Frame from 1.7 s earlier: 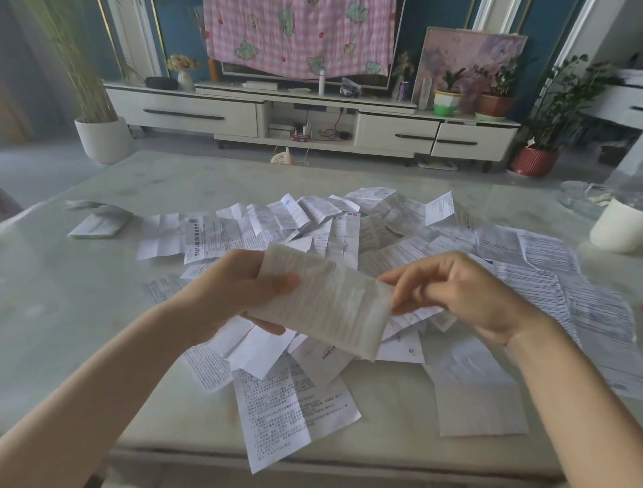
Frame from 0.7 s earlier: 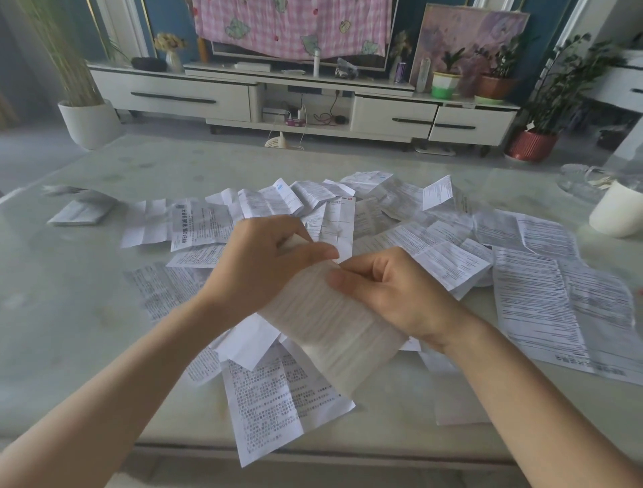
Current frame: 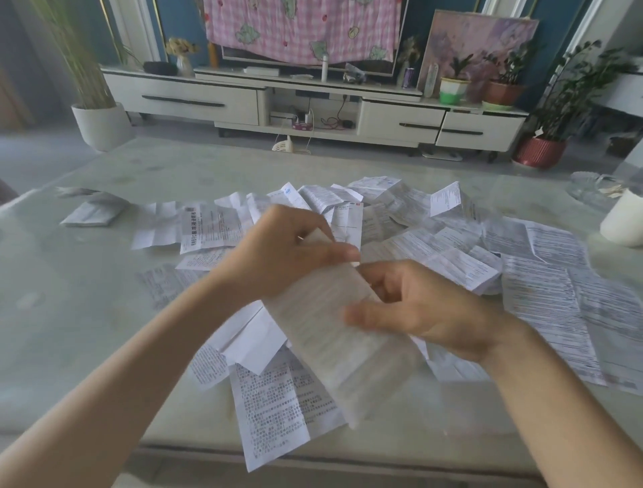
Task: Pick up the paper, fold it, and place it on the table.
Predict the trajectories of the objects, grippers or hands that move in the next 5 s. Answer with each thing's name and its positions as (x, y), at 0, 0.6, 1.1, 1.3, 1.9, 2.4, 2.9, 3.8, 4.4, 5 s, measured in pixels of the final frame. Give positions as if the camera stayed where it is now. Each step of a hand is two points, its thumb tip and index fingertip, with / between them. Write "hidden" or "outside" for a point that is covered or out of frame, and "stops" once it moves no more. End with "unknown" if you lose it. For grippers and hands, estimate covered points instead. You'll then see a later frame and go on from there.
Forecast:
thin off-white printed leaflet: (337, 332) (386, 245) (358, 262) (350, 261) (353, 289) (343, 263) (339, 284) (151, 212) (99, 196) (110, 212)
left hand: (358, 250)/(331, 260) (365, 284)/(377, 299) (345, 265)/(357, 277) (334, 260)/(344, 274) (365, 286)/(377, 292) (366, 276)/(357, 271) (324, 234)/(320, 272) (90, 153)/(81, 207) (62, 141)/(54, 185) (87, 195)/(80, 197)
right hand: (341, 311)/(327, 305) (394, 236)/(385, 252) (368, 255)/(353, 263) (373, 272)/(352, 257) (384, 280)/(354, 282) (352, 289)/(351, 288) (348, 225)/(339, 267) (216, 161)/(204, 199) (102, 166)/(104, 184) (108, 195)/(135, 197)

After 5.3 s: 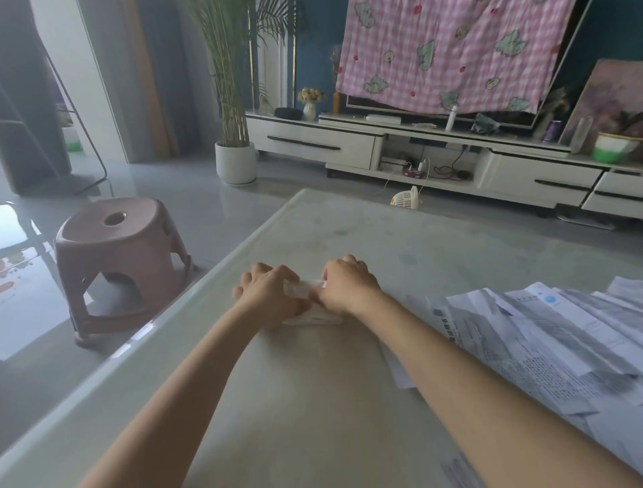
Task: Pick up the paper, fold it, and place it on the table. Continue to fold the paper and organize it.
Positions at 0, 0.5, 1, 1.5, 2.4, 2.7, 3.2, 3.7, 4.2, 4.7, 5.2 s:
thin off-white printed leaflet: (303, 292) (313, 275) (302, 269) (330, 259) (318, 250) stops
small stack of folded papers: (309, 315) (314, 302) (303, 290) (331, 283) stops
white leaflet with bold title and blank back: (497, 352) (497, 352) (497, 352) (497, 352) (593, 317) outside outside outside outside outside outside
left hand: (308, 295)/(297, 272) (286, 238)/(296, 263) (275, 232)/(281, 261) (322, 261)/(318, 243) (545, 342)/(481, 279) outside outside outside outside outside outside
right hand: (315, 288)/(324, 282) (304, 256)/(317, 255) (320, 250)/(312, 270) (402, 244)/(398, 246) outside/(642, 315) outside outside outside unknown

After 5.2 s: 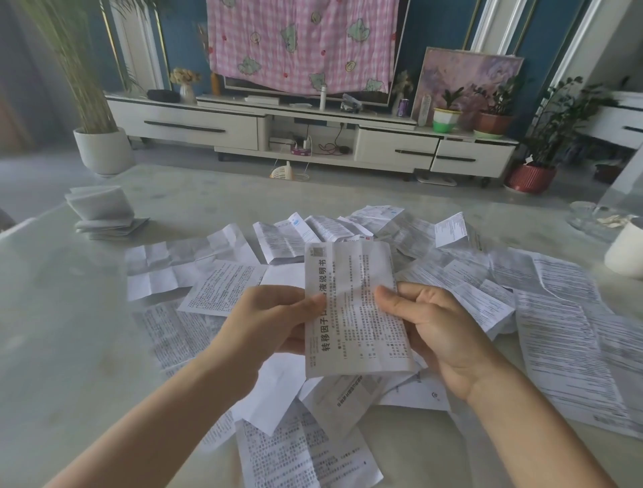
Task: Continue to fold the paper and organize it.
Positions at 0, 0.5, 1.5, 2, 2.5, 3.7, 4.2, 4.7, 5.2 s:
white leaflet with bold title and blank back: (355, 308) (348, 324) (346, 346) (350, 359) (335, 309) (325, 300) (615, 327) outside outside
large densely printed leaflet: (565, 325) (565, 325) (565, 325) (565, 325) (565, 325) (565, 325) (565, 325) (565, 325) outside
left hand: (325, 299)/(336, 311) (302, 308)/(326, 304) (341, 343)/(347, 348) (347, 329)/(356, 343) (320, 289)/(342, 311) (316, 306)/(315, 316) (505, 319)/(529, 335) outside outside/(626, 398)
right hand: (372, 293)/(355, 299) (371, 308)/(358, 304) (357, 359)/(351, 339) (348, 305)/(356, 324) (379, 295)/(357, 310) (343, 329)/(342, 322) outside outside outside

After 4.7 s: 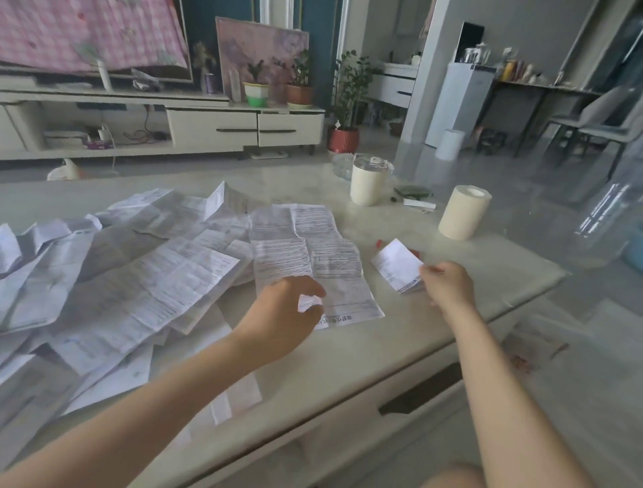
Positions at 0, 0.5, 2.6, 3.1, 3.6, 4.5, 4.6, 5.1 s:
large densely printed leaflet: (306, 260) (309, 260) outside (25, 311) (57, 313) (37, 289) (9, 281) (7, 315)
left hand: (321, 299)/(329, 290) (339, 319)/(327, 299) outside outside outside outside outside outside
right hand: (425, 269)/(430, 284) (427, 246)/(420, 256) outside (24, 278)/(67, 287) (61, 299)/(86, 283) (97, 292)/(43, 280) (95, 297)/(4, 281) outside

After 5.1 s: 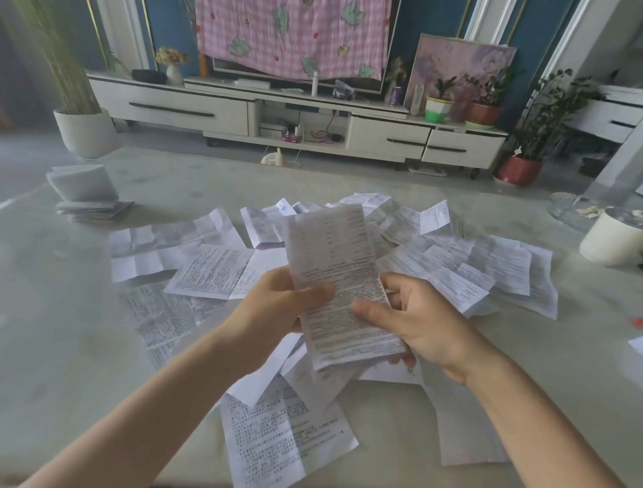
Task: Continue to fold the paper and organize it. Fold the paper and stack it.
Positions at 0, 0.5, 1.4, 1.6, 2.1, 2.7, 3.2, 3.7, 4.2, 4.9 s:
white leaflet with bold title and blank back: (637, 345) (637, 345) (637, 345) (637, 345) (637, 345) (637, 345) (637, 345) (637, 345) (593, 383) outside
large densely printed leaflet: (340, 285) (333, 287) (349, 310) (343, 295) (327, 299) (445, 311) outside outside outside outside
left hand: (333, 288)/(347, 274) (327, 277)/(337, 270) (352, 301)/(367, 309) (343, 296)/(353, 288) (297, 246)/(313, 279) (395, 245)/(405, 279) (641, 270)/(617, 311) outside outside/(601, 340) outside
right hand: (350, 302)/(344, 292) (361, 345)/(348, 324) (392, 296)/(370, 306) (377, 265)/(357, 270) (336, 315)/(344, 306) (438, 240)/(454, 293) outside outside outside outside

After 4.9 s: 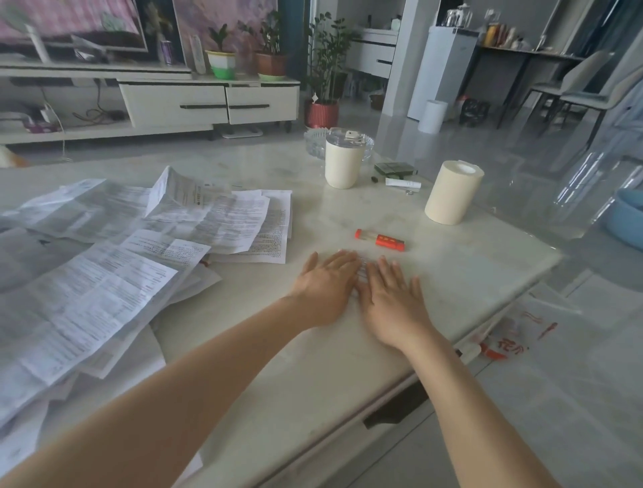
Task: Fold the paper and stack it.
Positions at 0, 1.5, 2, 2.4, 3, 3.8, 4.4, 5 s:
large densely printed leaflet: (361, 275) (345, 279) stops
long creased printed leaflet: (201, 219) (123, 89) outside outside outside outside outside outside
left hand: (353, 271)/(359, 251) outside unknown
right hand: (360, 280)/(369, 257) (221, 197)/(272, 162) (154, 4)/(170, 2) outside unknown

